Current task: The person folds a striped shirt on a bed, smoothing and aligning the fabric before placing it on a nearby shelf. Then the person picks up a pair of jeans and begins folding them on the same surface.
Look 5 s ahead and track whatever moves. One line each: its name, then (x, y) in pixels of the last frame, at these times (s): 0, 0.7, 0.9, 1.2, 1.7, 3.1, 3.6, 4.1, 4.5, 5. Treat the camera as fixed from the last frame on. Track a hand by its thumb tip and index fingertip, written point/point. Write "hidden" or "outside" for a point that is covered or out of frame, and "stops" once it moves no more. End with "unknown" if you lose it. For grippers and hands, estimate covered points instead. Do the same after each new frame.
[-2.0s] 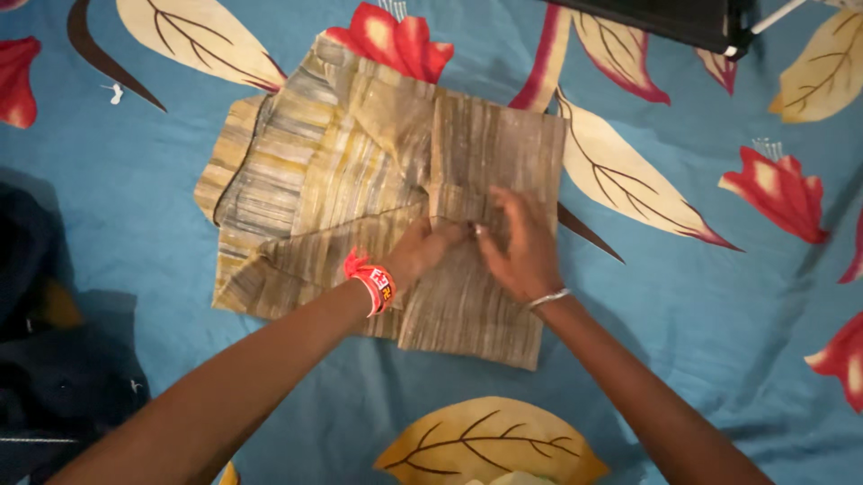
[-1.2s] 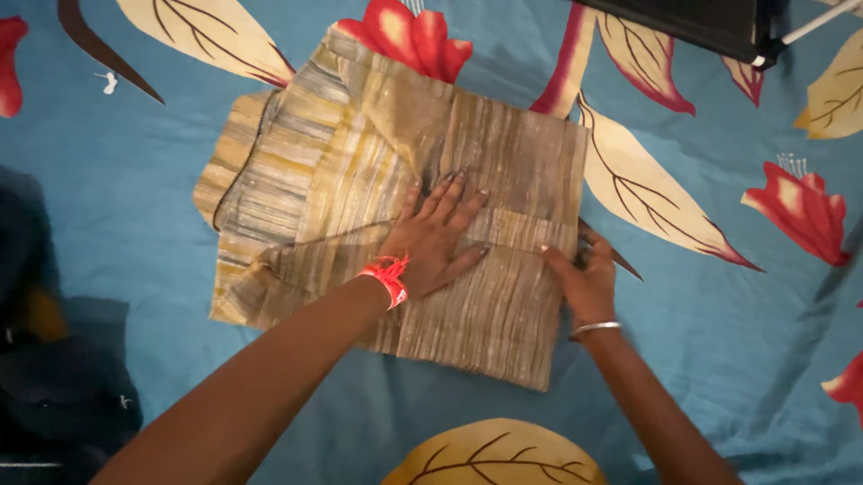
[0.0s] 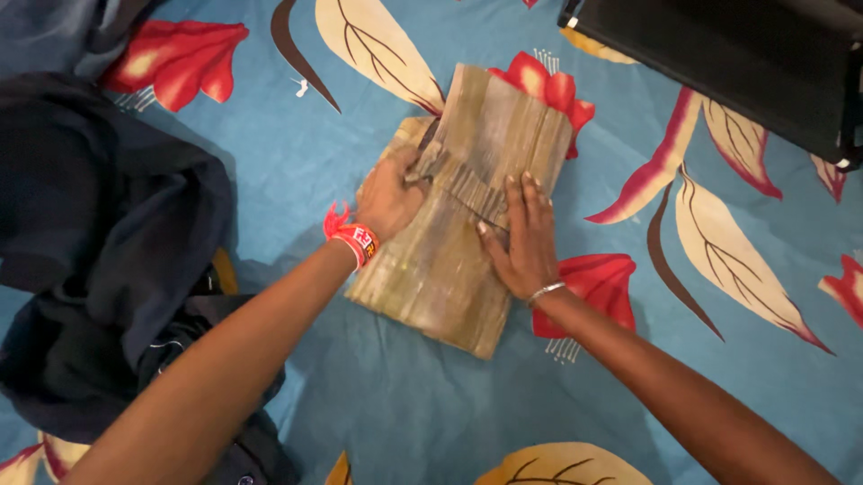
striped tan shirt: (458, 213) (457, 208) (452, 212) (452, 212) (467, 210) (589, 269) (574, 270) (574, 263) (589, 256) (592, 256)
left hand: (424, 182)/(418, 158) (486, 300)/(464, 204) (481, 316)/(461, 212) (481, 316)/(462, 212) (448, 345)/(455, 227) (461, 194)/(454, 158) (523, 216)/(511, 183) (525, 186)/(522, 157) (574, 296)/(583, 247) (524, 216)/(510, 169)
right hand: (482, 226)/(513, 176) (488, 168)/(499, 128) (488, 151)/(504, 112) (491, 153)/(514, 112) (512, 221)/(542, 211) (610, 365)/(613, 315) (666, 273)/(680, 244) (685, 260)/(704, 244) (602, 307)/(618, 260) (597, 312)/(614, 259)

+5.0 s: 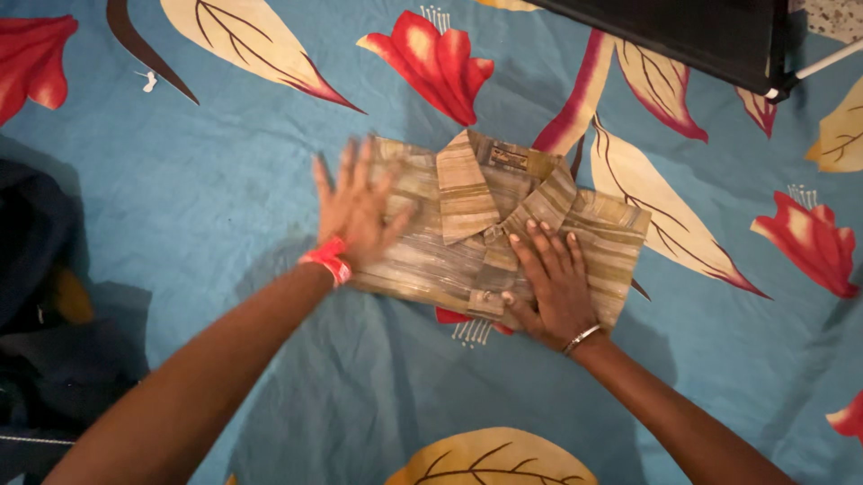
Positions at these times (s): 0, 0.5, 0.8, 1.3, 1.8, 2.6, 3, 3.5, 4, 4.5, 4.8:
striped tan shirt: (492, 236) (494, 230) (491, 231) (493, 226) (494, 231) (499, 232) (502, 227) (505, 225) (503, 228) (504, 225) (509, 221)
left hand: (416, 203)/(395, 152) (396, 136)/(379, 135) (394, 173)/(392, 134) (453, 254)/(435, 198) (454, 248)/(447, 202) (387, 200)/(349, 164) (408, 225)/(389, 218) (421, 197)/(410, 179) (395, 172)/(378, 174) (466, 234)/(450, 175) (469, 230)/(448, 151)
right hand: (504, 294)/(517, 235) (505, 288)/(517, 232) (505, 289)/(517, 233) (548, 267)/(564, 232) (567, 214)/(579, 183) (586, 277)/(638, 246) (592, 256)/(603, 245) (598, 249)/(601, 239) (603, 257)/(608, 237) (546, 263)/(562, 222) (562, 233)/(575, 191)

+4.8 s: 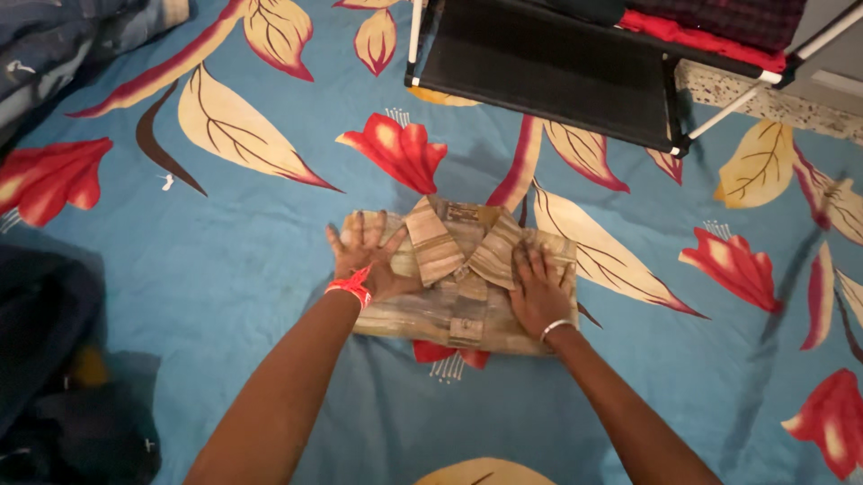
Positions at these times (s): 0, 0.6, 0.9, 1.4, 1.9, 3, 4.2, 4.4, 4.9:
striped tan shirt: (462, 280) (474, 286) (495, 299) (614, 294) (800, 245) (763, 119) outside outside outside
left hand: (424, 291)/(402, 226) (399, 268)/(392, 251) (401, 251)/(395, 238) (439, 191)/(453, 204) (536, 141)/(536, 147) (544, 114)/(537, 127) outside outside (549, 23)/outside
right hand: (512, 287)/(518, 249) (548, 293)/(553, 288) (557, 300)/(557, 289) (645, 291)/(643, 282) (738, 266)/(737, 255) (731, 214)/(739, 221) (634, 24)/(646, 23) outside (581, 28)/(602, 4)

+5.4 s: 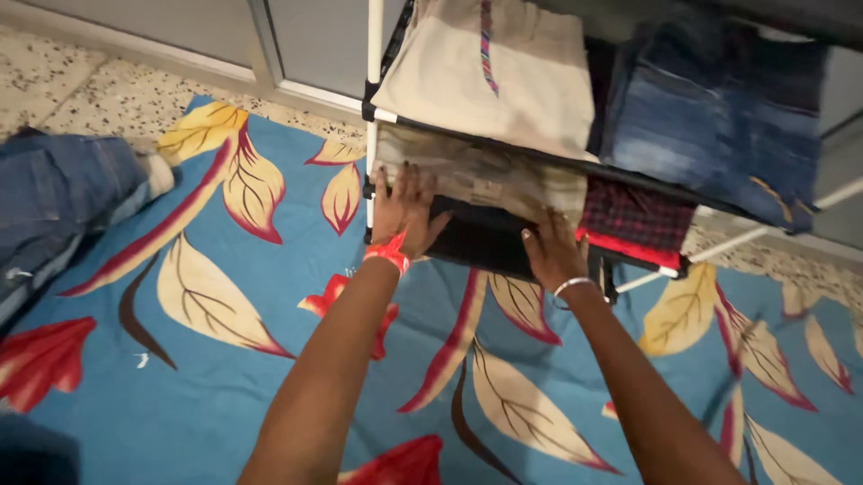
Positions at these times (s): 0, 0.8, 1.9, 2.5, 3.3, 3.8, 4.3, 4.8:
blue jeans with red patch: (61, 195) (61, 195) (61, 195) (61, 195) (61, 195) (61, 195) outside (84, 248)
left hand: (451, 218)/(433, 171) (483, 333)/(471, 270) outside outside (39, 340)/(9, 342) outside outside (72, 374)/(75, 366)
right hand: (525, 240)/(540, 213) (521, 332)/(550, 291) (81, 422)/(110, 361) (94, 464)/(120, 396) outside outside outside/(76, 483) (97, 360)/(87, 374)

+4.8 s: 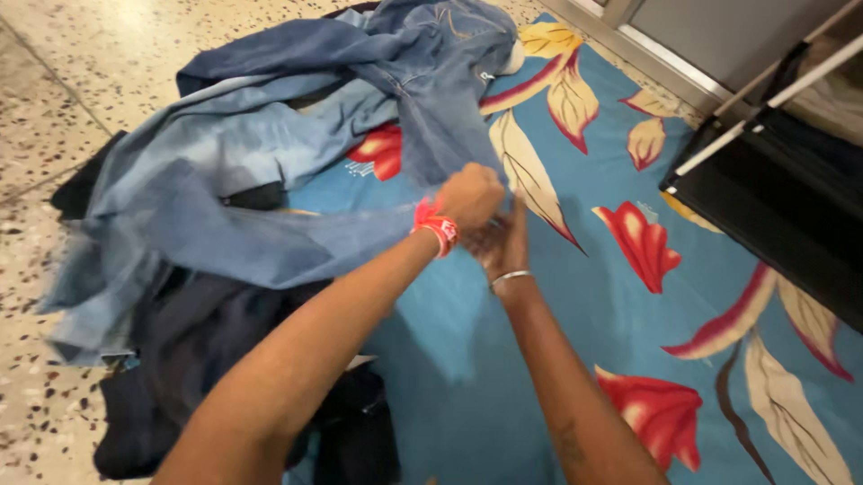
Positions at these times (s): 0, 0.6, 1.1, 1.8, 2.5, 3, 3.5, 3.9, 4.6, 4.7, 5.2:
blue jeans with red patch: (418, 135) (469, 248) (549, 244) (619, 232) (654, 271) (722, 319) (848, 318) (743, 384) (776, 401) (762, 396) (788, 401)
left hand: (488, 199)/(485, 195) (547, 232)/(537, 228) (564, 175)/(566, 178) (671, 149)/(674, 167) (703, 228)/(660, 161) (703, 296)/(656, 282) (858, 309)/outside (656, 336)/(663, 323) (604, 437)/(607, 406) (600, 402)/(607, 370) (651, 332)/(651, 327)
right hand: (520, 194)/(482, 205) (531, 257)/(533, 228) (549, 240)/(530, 204) (644, 269)/(608, 261) (692, 268)/(690, 252) (848, 256)/(834, 245) outside outside (788, 413)/(773, 373) (787, 410)/(768, 382) (799, 428)/(784, 418)

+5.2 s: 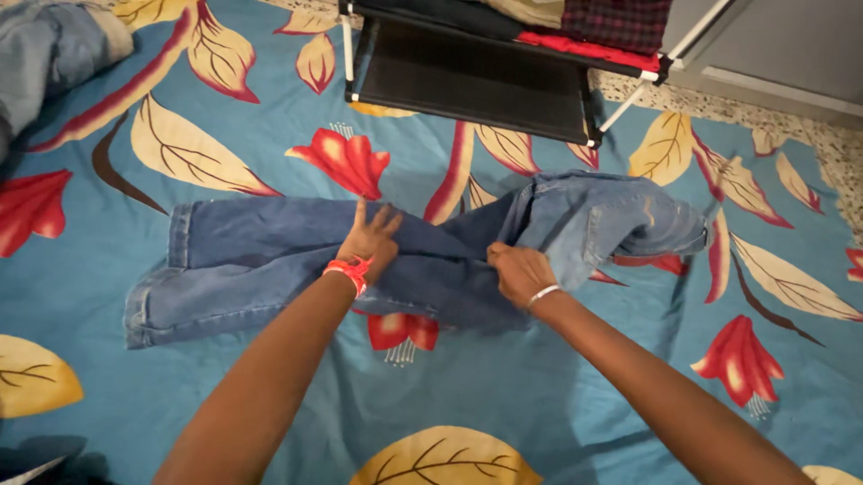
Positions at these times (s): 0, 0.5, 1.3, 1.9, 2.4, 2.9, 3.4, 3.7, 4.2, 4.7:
blue jeans with red patch: (458, 263) (481, 289) (486, 163) (523, 275) (530, 263) (513, 263) (506, 268) (506, 275) (471, 325) (450, 318)
left hand: (379, 255)/(381, 250) (422, 283)/(429, 271) (609, 288)/(647, 247) (418, 260)/(412, 225) (395, 228)/(413, 190) (324, 271)/(344, 253) (434, 258)/(440, 213) (423, 279)/(436, 251) (411, 347)/(400, 333) (343, 239)/(303, 198)
right hand: (506, 268)/(496, 266) (524, 343)/(538, 281) (591, 185)/(601, 177) (657, 292)/(661, 284) (556, 346)/(528, 296) (673, 307)/(664, 296) (558, 291)/(547, 231) (585, 327)/(574, 313) (545, 314)/(543, 307) (618, 288)/(632, 253)

